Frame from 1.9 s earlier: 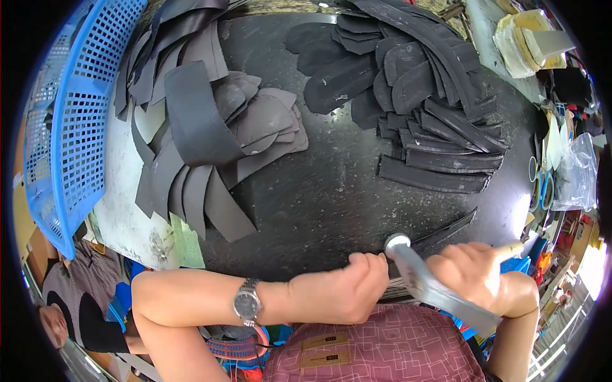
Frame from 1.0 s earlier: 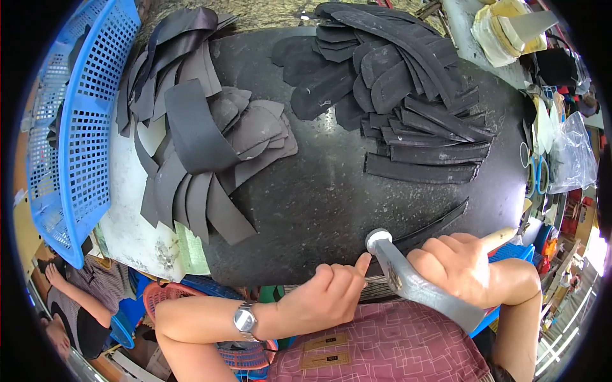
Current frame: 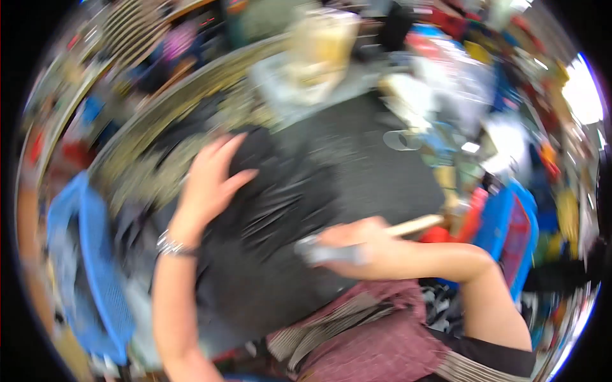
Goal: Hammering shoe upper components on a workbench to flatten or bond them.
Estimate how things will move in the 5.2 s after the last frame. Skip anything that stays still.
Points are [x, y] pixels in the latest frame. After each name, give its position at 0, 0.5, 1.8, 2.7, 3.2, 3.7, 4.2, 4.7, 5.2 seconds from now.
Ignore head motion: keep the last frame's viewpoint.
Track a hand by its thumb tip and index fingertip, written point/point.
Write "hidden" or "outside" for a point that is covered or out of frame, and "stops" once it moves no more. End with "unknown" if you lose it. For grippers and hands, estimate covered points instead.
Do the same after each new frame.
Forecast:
steel hammer with wooden handle: [342, 254] [332, 216] [403, 276] [375, 279] [360, 289] [339, 304] [321, 316] [315, 319] [323, 316]
black leather strip: hidden hidden [294, 295] [282, 309] [321, 294] [302, 306] [301, 293] [298, 293] [286, 319]
left hand: [249, 178]/[243, 151] [227, 227]/[225, 219] [344, 287]/[351, 271] [321, 305]/[321, 284] [308, 311]/[309, 292] [295, 324]/[287, 308] [290, 325]/[282, 317] [291, 331]/[285, 322] [286, 330]/[278, 320]
right hand: [322, 263]/[326, 251] [269, 233]/[276, 216] [405, 274]/[396, 262] [382, 282]/[368, 269] [364, 285]/[350, 277] [344, 298]/[330, 290] [329, 311]/[309, 302] [324, 311]/[302, 303] [329, 309]/[307, 303]

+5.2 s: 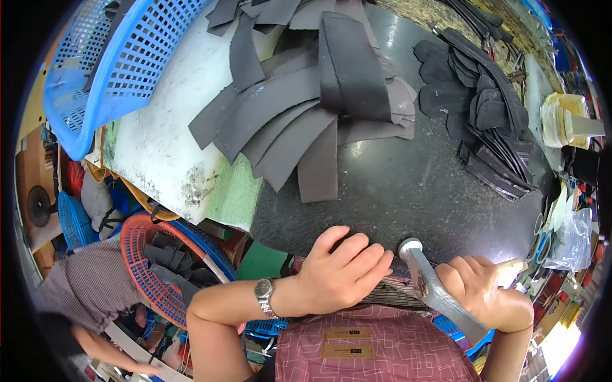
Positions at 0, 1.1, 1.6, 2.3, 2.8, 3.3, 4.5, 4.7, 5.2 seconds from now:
steel hammer with wooden handle: [436, 295] [436, 300] [419, 306] [428, 332] [475, 301] [474, 299] [439, 306] [427, 309] [416, 306]
black leather strip: [396, 265] [396, 272] [407, 264] [480, 276] [428, 254] [458, 266] [443, 262] [437, 261] [431, 258]
left hand: [377, 273]/[385, 258] [374, 281]/[382, 265] [372, 294]/[387, 272] [467, 283]/[482, 264] [442, 274]/[461, 265] [432, 278]/[450, 265] [377, 282]/[393, 264] [363, 286]/[379, 267] [347, 286]/[364, 266]
right hand: [442, 292]/[442, 274] [440, 292]/[440, 274] [428, 292]/[427, 277] [426, 327]/[433, 319] [470, 303]/[480, 292] [472, 295]/[482, 288] [448, 298]/[456, 285] [436, 303]/[445, 293] [423, 302]/[430, 287]

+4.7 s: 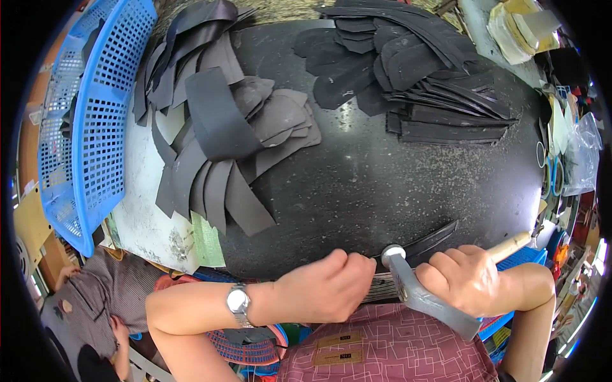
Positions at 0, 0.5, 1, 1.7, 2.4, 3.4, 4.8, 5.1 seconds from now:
steel hammer with wooden handle: [421, 297] [402, 298] [388, 306] [467, 229] [499, 49] [486, 275] [463, 270] [456, 272]
black leather strip: [416, 245] [405, 246] [409, 246] [409, 219] [447, 155] stops
black leather strip: hidden hidden hidden hidden [446, 20] [388, 224] [425, 236] [409, 238]
left hand: [347, 290]/[356, 268] [330, 293]/[339, 272] [334, 295]/[347, 274] [386, 248]/[393, 233] [430, 13]/[427, 1] [438, 250]/[456, 233] [393, 260]/[410, 235] [378, 261]/[397, 239]
right hand: [431, 287]/[435, 276] [412, 292]/[410, 277] [401, 295]/[401, 283] [443, 242]/[455, 227] [477, 62]/[475, 66] [486, 276]/[491, 260] [471, 262]/[471, 247] [463, 262]/[462, 246]

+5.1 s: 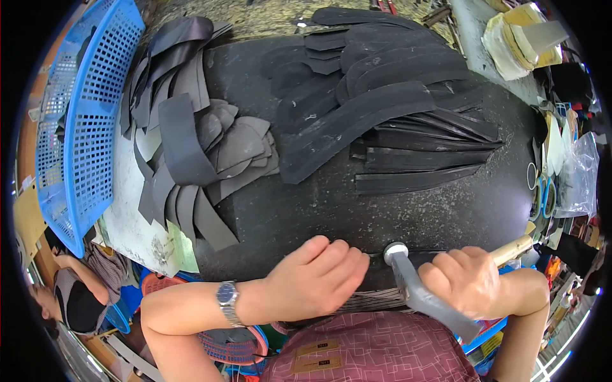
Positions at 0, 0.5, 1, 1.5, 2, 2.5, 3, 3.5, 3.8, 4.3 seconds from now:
steel hammer with wooden handle: [422, 298] [403, 294] [382, 298] [384, 302] [383, 297] [389, 297] [391, 297] [385, 298] [394, 295] [389, 299]
black leather strip: [376, 260] [349, 266] [363, 258] [367, 260] [336, 277] [340, 275] [341, 277] [345, 277] [352, 278] [342, 279]
left hand: [343, 280]/[363, 261] [323, 288]/[331, 264] [315, 280]/[316, 262] [322, 288]/[320, 271] [322, 287]/[324, 275] [327, 283]/[328, 270] [324, 281]/[328, 271] [332, 290]/[329, 271] [333, 285]/[335, 270] [325, 289]/[325, 277]
right hand: [431, 288]/[430, 272] [409, 289]/[405, 273] [388, 294]/[381, 276] [393, 294]/[378, 274] [392, 291]/[380, 274] [398, 290]/[383, 273] [398, 290]/[380, 270] [401, 291]/[381, 269] [394, 291]/[379, 271] [390, 291]/[379, 275]

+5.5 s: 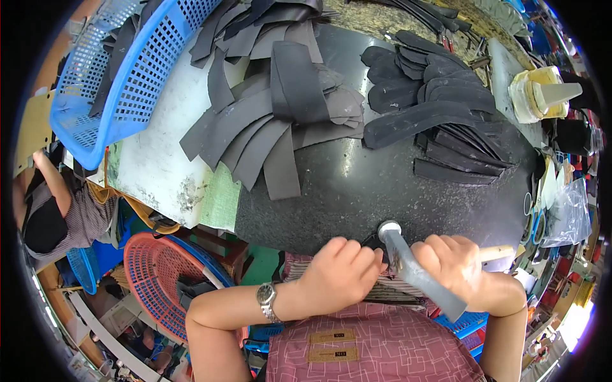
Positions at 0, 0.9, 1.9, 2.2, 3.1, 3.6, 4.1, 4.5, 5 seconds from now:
steel hammer with wooden handle: [417, 274] [466, 288] [459, 275] [446, 280] [413, 274] [400, 272] [391, 262] [443, 236] [507, 236]
black leather strip: [374, 243] [366, 218] [417, 248] [410, 246] [407, 238] [400, 234] [393, 232] [387, 196] [442, 196]
black leather strip: [417, 119] [417, 119] [417, 119] [417, 119] [417, 119] [417, 119] [417, 119] [417, 119] [459, 128]
left hand: [374, 266]/[374, 251] [425, 244]/[448, 228] [404, 257]/[422, 243] [389, 258]/[408, 242] [345, 251]/[359, 236] [329, 258]/[339, 236] [329, 263]/[343, 240] [381, 232]/[384, 221] [458, 148]/[458, 134]
right hand: [415, 268]/[421, 253] [457, 290]/[466, 277] [458, 274]/[466, 261] [449, 278]/[455, 260] [422, 269]/[422, 253] [408, 266]/[408, 250] [395, 260]/[399, 243] [427, 236]/[435, 219] [486, 231]/[497, 229]

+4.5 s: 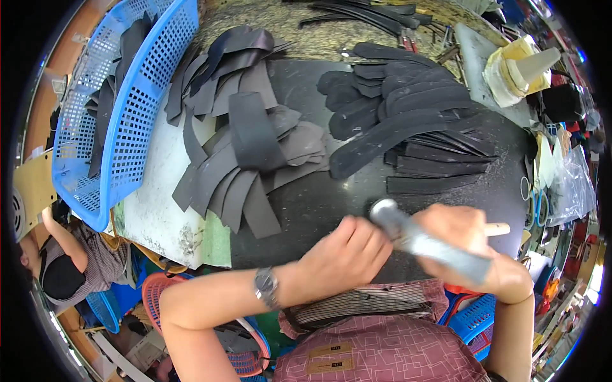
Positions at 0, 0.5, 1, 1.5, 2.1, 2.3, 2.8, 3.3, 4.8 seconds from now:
steel hammer with wooden handle: [428, 246] [503, 232] [459, 296] [470, 290] [464, 287] [458, 286] [446, 283] [422, 285] [397, 290]
black leather strip: [373, 212] [427, 204] stops
black leather strip: [384, 137] [428, 134] [339, 260] [363, 257] [354, 257] [356, 253] [395, 263] [382, 266] [363, 270]
left hand: [368, 249]/[370, 239] [429, 158]/[426, 142] [412, 270]/[427, 250] [415, 269]/[429, 254] [401, 273]/[418, 257] [397, 272]/[413, 256] [372, 274]/[389, 255] [351, 282]/[357, 259] [336, 279]/[341, 264]
right hand: [412, 248]/[417, 232] [479, 231]/[491, 226] [456, 292]/[463, 283] [468, 290]/[472, 275] [463, 285]/[466, 273] [462, 283]/[463, 270] [448, 280]/[447, 264] [429, 281]/[427, 264] [405, 280]/[391, 264]

